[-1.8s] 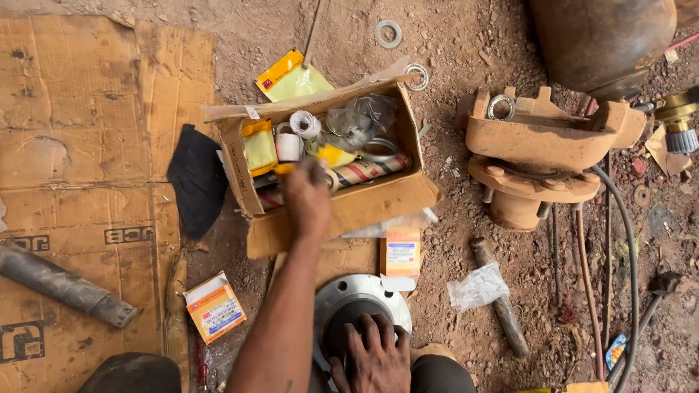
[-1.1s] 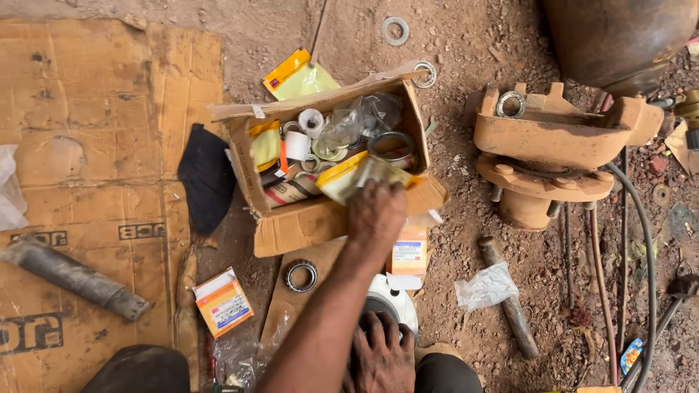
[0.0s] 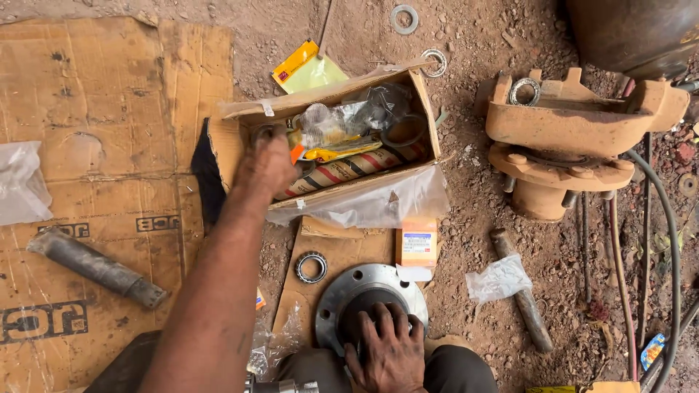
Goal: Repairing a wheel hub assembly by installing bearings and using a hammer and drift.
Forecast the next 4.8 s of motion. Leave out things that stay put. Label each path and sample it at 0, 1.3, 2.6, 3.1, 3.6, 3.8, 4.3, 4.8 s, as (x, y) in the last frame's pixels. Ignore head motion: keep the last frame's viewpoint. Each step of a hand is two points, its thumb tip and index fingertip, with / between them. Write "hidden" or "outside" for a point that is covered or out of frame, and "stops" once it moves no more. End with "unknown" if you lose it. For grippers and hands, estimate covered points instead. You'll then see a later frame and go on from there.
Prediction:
steel bearing race ring: (405, 130) (405, 130) (452, 244) (398, 327) (392, 324) stops
clear plastic bag of parts: (360, 114) (360, 114) (402, 217) (373, 217) (373, 217) hidden hidden hidden
left hand: (289, 156)/(269, 139) (328, 125)/(323, 119) (461, 300)/(452, 287) (394, 361)/(397, 362) (384, 346)/(376, 329) (377, 335)/(367, 315) (375, 321)/(362, 299) (380, 325)/(359, 306)
right hand: (349, 348)/(363, 308) (346, 343)/(361, 303) (362, 348)/(385, 303) (523, 346)/(515, 322) (407, 341)/(424, 327) (408, 335)/(416, 334) (399, 352)/(409, 337) (403, 335)/(416, 332)

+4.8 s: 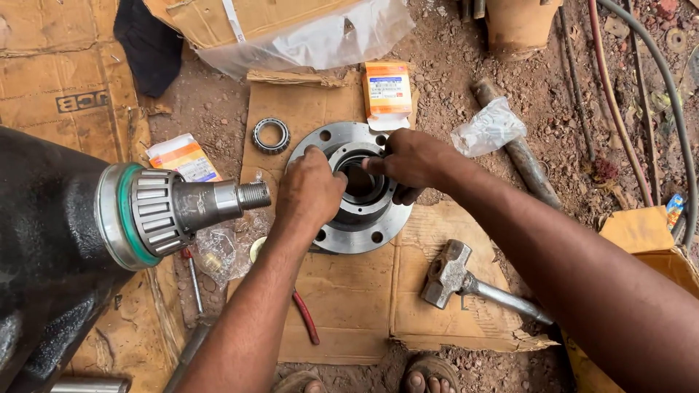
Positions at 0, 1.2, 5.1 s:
steel bearing race ring: (362, 179) (359, 180) (377, 185)
right hand: (364, 168)/(383, 175) (368, 177)/(381, 181) (519, 261)/(508, 256)

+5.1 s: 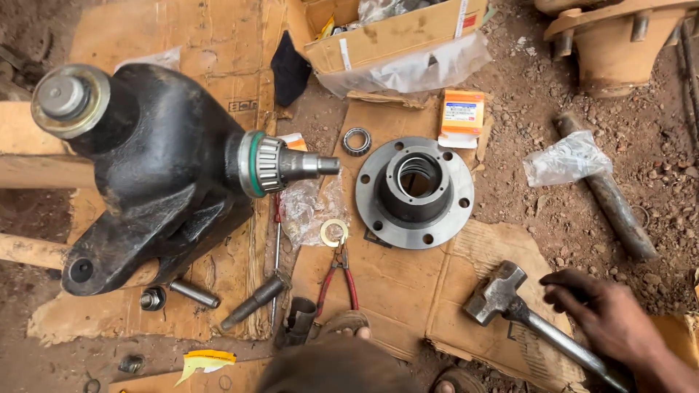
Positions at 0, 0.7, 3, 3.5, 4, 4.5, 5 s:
right hand: (552, 292)/(546, 289) (428, 221)/(428, 190) unknown

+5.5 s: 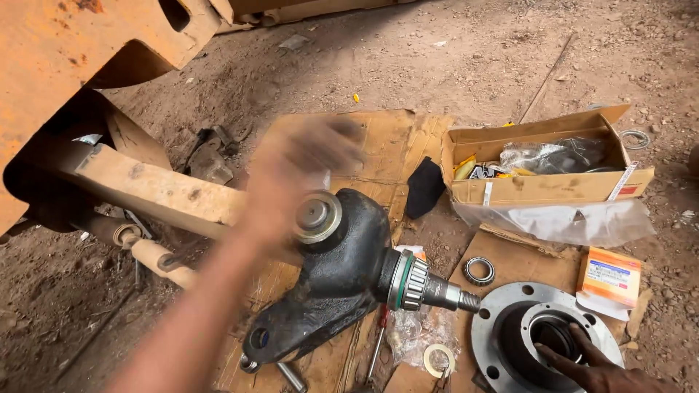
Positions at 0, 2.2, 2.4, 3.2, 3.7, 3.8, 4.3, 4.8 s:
steel sledge hammer: hidden outside outside outside outside (664, 270) (634, 255) (631, 255)
right hand: (571, 386)/(545, 344) (622, 364)/(600, 324) outside outside outside outside (650, 302)/(677, 309) (643, 302)/(682, 315)

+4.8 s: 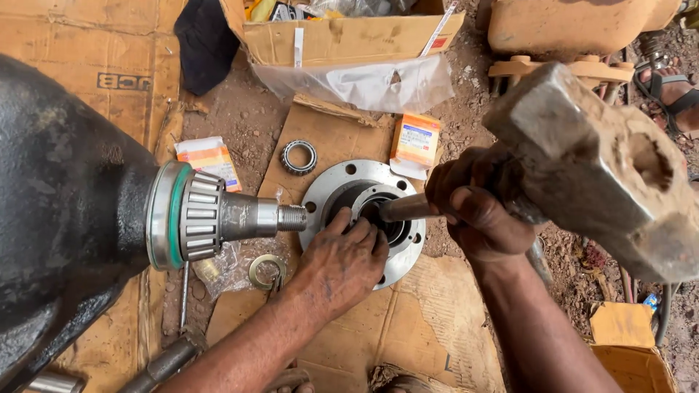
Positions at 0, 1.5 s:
steel sledge hammer: (526, 186) (505, 197)
left hand: (371, 259)/(373, 238) (370, 250)/(361, 253)
right hand: (462, 196)/(488, 198) (455, 211)/(485, 216)

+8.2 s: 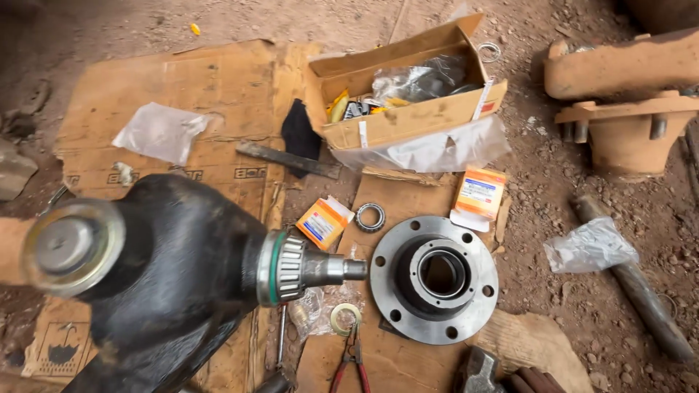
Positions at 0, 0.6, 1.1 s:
steel sledge hammer: (491, 382) outside outside
left hand: (91, 66)/(92, 64) (308, 188)/(307, 185) (315, 186)/(319, 180)
right hand: (509, 385)/(506, 372) outside outside

